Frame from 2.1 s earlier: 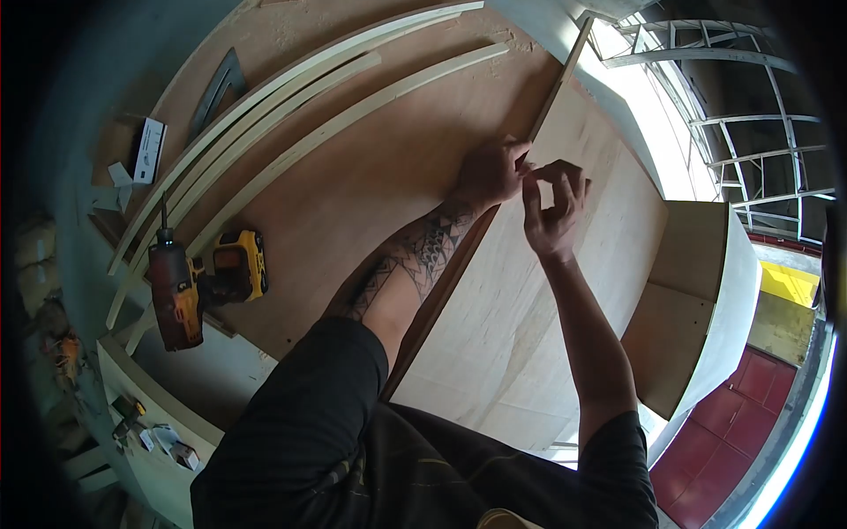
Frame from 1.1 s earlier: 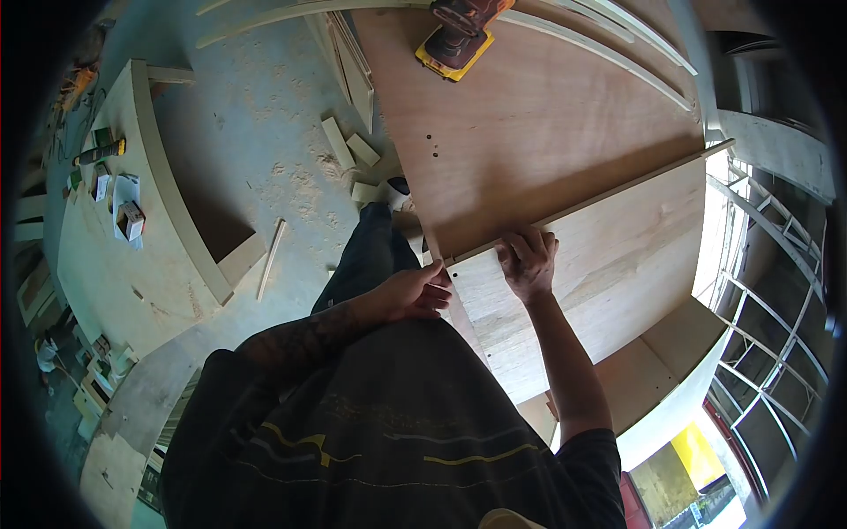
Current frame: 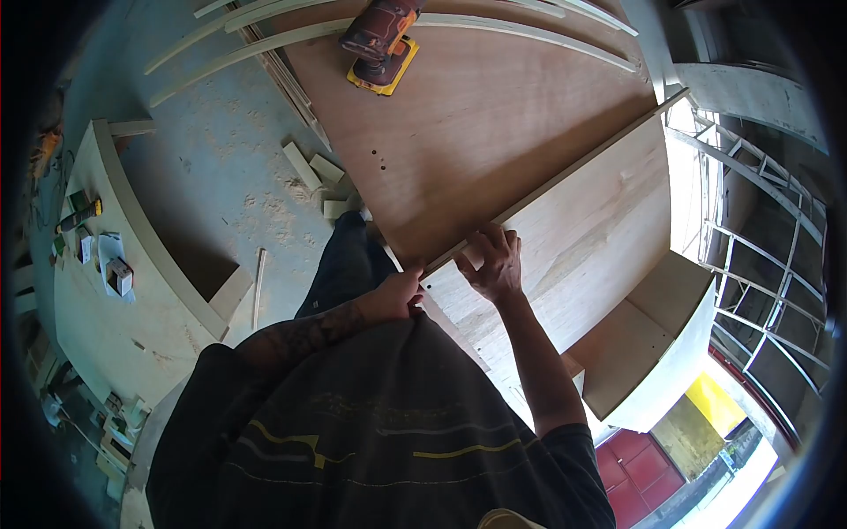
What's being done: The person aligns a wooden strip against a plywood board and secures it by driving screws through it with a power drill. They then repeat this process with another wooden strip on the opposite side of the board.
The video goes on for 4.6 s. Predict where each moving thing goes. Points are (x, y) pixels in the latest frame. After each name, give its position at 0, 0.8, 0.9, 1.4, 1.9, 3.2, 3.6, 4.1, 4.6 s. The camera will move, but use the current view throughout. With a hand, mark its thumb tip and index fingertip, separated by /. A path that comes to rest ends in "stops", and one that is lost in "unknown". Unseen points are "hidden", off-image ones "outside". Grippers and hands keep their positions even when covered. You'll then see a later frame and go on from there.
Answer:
left hand: (424, 264)/(426, 281) (427, 300)/(432, 262) (435, 292)/(436, 265) (429, 260)/(445, 268) (439, 269)/(442, 277) (486, 236)/(492, 246) (485, 240)/(489, 248) (480, 247)/(465, 238) (475, 243)/(460, 234)
right hand: (455, 255)/(470, 235) (426, 303)/(435, 256) (429, 297)/(436, 256) (433, 292)/(443, 248) (449, 295)/(447, 253) (447, 301)/(444, 267) (444, 300)/(443, 266) (445, 296)/(439, 259) (441, 294)/(435, 258)

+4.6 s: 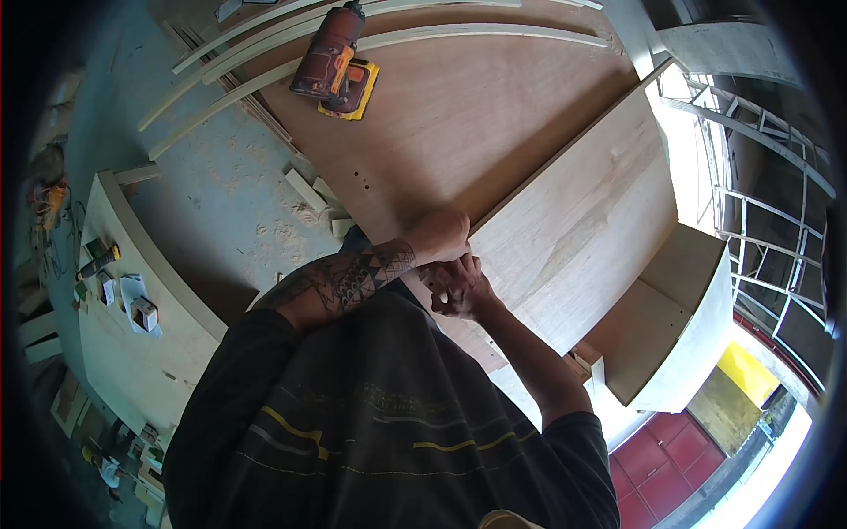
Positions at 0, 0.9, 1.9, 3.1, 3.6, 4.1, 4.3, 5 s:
yellow and red cordless drill: (335, 70) (335, 70) (335, 70) (335, 70) (335, 70) (335, 70) (335, 70) (352, 132)
long thin wooden strip: (559, 156) (543, 166) (550, 168) (552, 167) (552, 170) (539, 179) (548, 173) (548, 173)
pale plywood board: (588, 233) (582, 233) (584, 234) (582, 233) (583, 235) (573, 243) stops
left hand: (465, 245)/(450, 238) (422, 288)/(417, 276) (434, 293)/(438, 277) (436, 290)/(431, 275) (436, 285)/(434, 273) (432, 287)/(430, 271) (421, 278)/(421, 262) (372, 143)/(385, 112)
right hand: (439, 298)/(429, 264) (438, 297)/(430, 262) (439, 293)/(442, 264) (489, 274)/(490, 252) (495, 285)/(510, 271) (469, 279)/(472, 275) (464, 277)/(466, 274) (461, 283)/(465, 279)

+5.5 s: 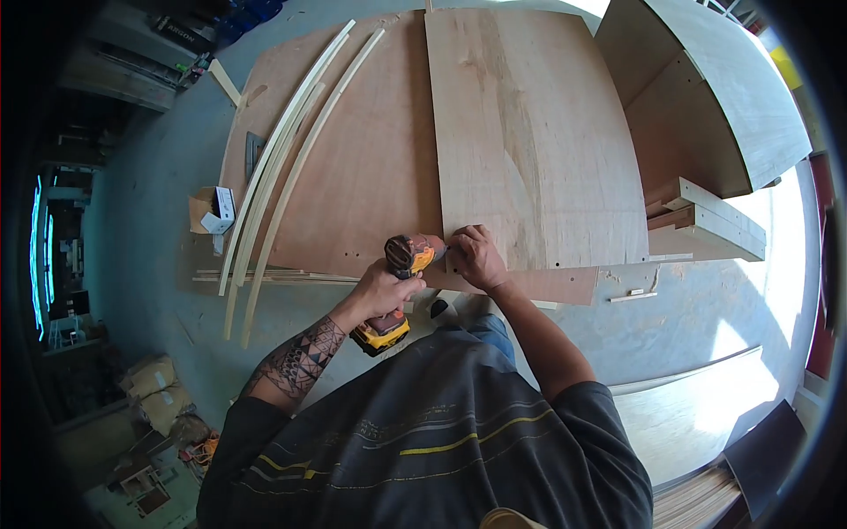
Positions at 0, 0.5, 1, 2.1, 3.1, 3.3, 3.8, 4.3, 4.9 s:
yellow and red cordless drill: (397, 284) (402, 278) (407, 273) (411, 272) (335, 202) (322, 192) stops
long thin wooden strip: (434, 126) (434, 126) (434, 126) (434, 126) (434, 126) (434, 126) (434, 126) (434, 126) (452, 85)
left hand: (421, 285)/(418, 279) (423, 280)/(417, 278) (424, 278)/(410, 278) (426, 272)/(415, 275) (351, 204)/(345, 198) (338, 190)/(335, 188) (205, 205)/(200, 201) (218, 205)/(222, 210) (217, 208)/(217, 211)
right hand: (453, 252)/(452, 244) (454, 254)/(452, 244) (461, 254)/(451, 243) (463, 247)/(452, 238) (439, 260)/(444, 231) (443, 257)/(449, 220) (444, 247)/(452, 213) (449, 184)/(457, 166) (422, 27)/(437, 10)

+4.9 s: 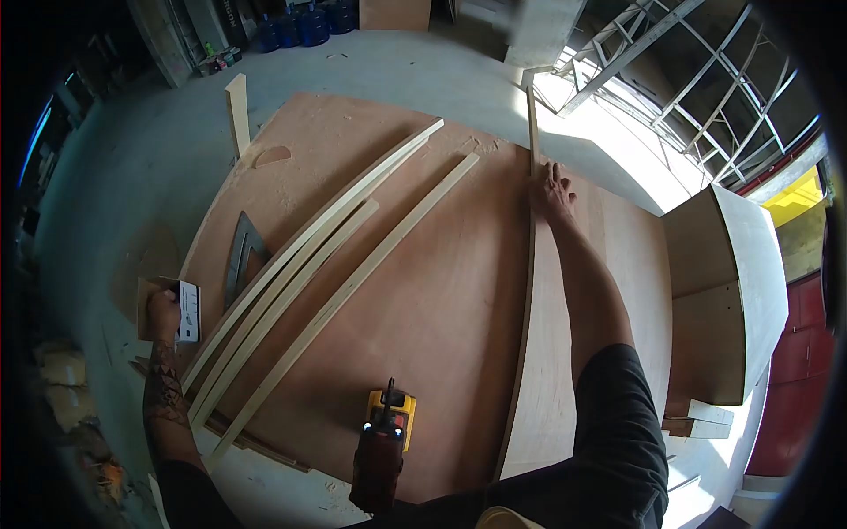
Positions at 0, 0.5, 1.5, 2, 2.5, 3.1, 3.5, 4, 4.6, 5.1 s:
yellow and red cordless drill: (384, 443) (384, 443) (384, 443) (384, 443) (384, 443) (384, 443) (396, 411) (513, 208) (520, 189) (520, 189)
long thin wooden strip: (531, 271) (535, 267) (529, 270) (528, 305) (528, 284) stops
small black screw: hidden hidden hidden (287, 353) (390, 372) (390, 357) (419, 321) (552, 176) stops
left hand: (175, 298)/(175, 300) (175, 300)/(176, 299) (167, 301)/(167, 294) (268, 359)/(282, 346) (401, 359)/(400, 355) (364, 433)/(364, 381) (418, 430)/(408, 411) (534, 197)/(523, 206) (544, 180)/(533, 186) (542, 181)/(532, 187)
right hand: (528, 180)/(548, 163) (533, 166)/(541, 164) (533, 201)/(546, 185) (517, 258)/(544, 226) (526, 304)/(551, 268) stops

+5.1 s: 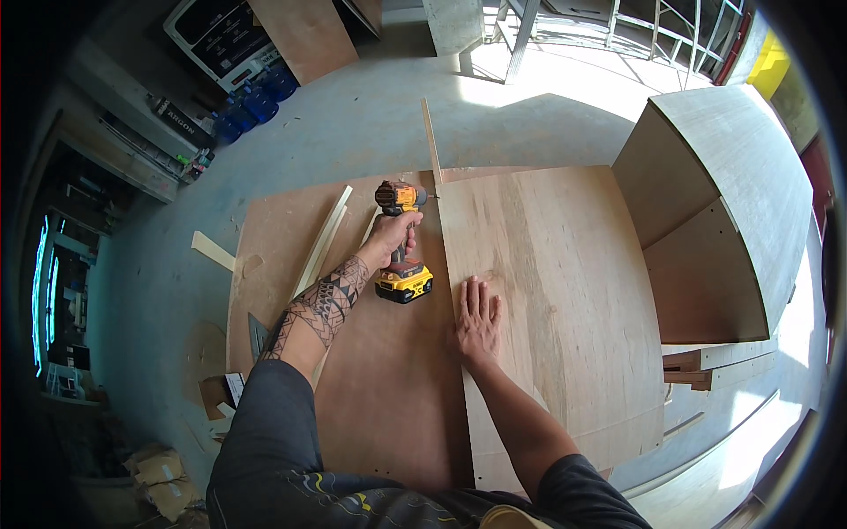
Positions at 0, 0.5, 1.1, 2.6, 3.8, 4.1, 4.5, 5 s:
yellow and red cordless drill: (402, 234) (400, 214) (405, 204) (410, 211) (346, 438) stops
long thin wooden strip: (453, 291) (453, 291) (453, 291) (453, 291) (453, 291) (453, 291) (478, 315) (441, 303)
pale plywood board: (556, 302) (556, 302) (556, 302) (556, 302) (556, 302) (556, 302) (572, 308) (542, 316)
left hand: (420, 216)/(415, 224) (421, 205)/(415, 210) (424, 203)/(416, 205) (430, 210)/(424, 212) (341, 459)/(336, 438) (229, 394)/(226, 387) (233, 382)/(239, 379) (231, 379)/(231, 382)

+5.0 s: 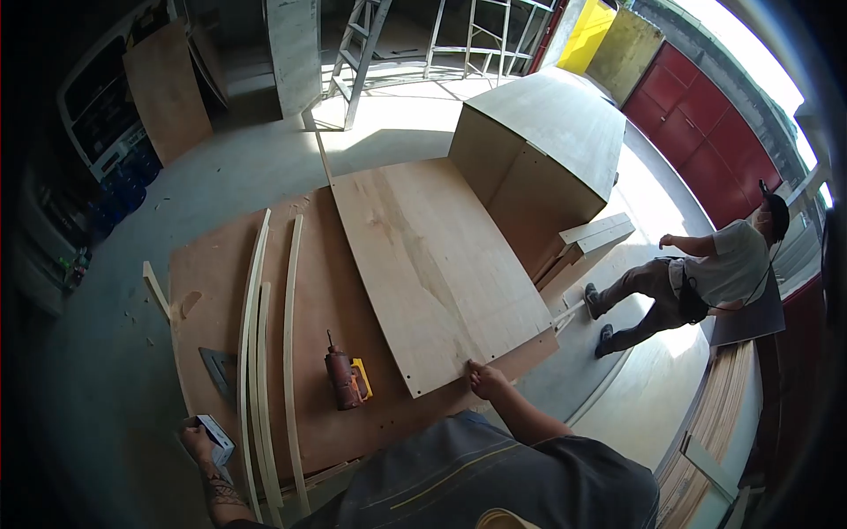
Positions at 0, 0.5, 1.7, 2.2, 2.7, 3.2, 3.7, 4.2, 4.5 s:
yellow and red cordless drill: (347, 378) (347, 378) (322, 340) (324, 276) (323, 271) (323, 270) (324, 268) (324, 271) (325, 277)
small black screw: hidden hidden (335, 286) (354, 257) (354, 257) (354, 257) hidden hidden hidden
left hand: (201, 426)/(202, 431) (258, 387)/(254, 391) (334, 325)/(332, 329) (342, 267)/(333, 278) (341, 263)/(331, 272) (338, 265)/(328, 272) (339, 265)/(330, 271) (340, 268)/(332, 274) (341, 272)/(335, 279)
right hand: (468, 359)/(472, 366) (388, 324)/(394, 305) (351, 263)/(349, 261) (352, 263)/(350, 260) (349, 265)/(350, 259) (358, 269)/(351, 258) stops

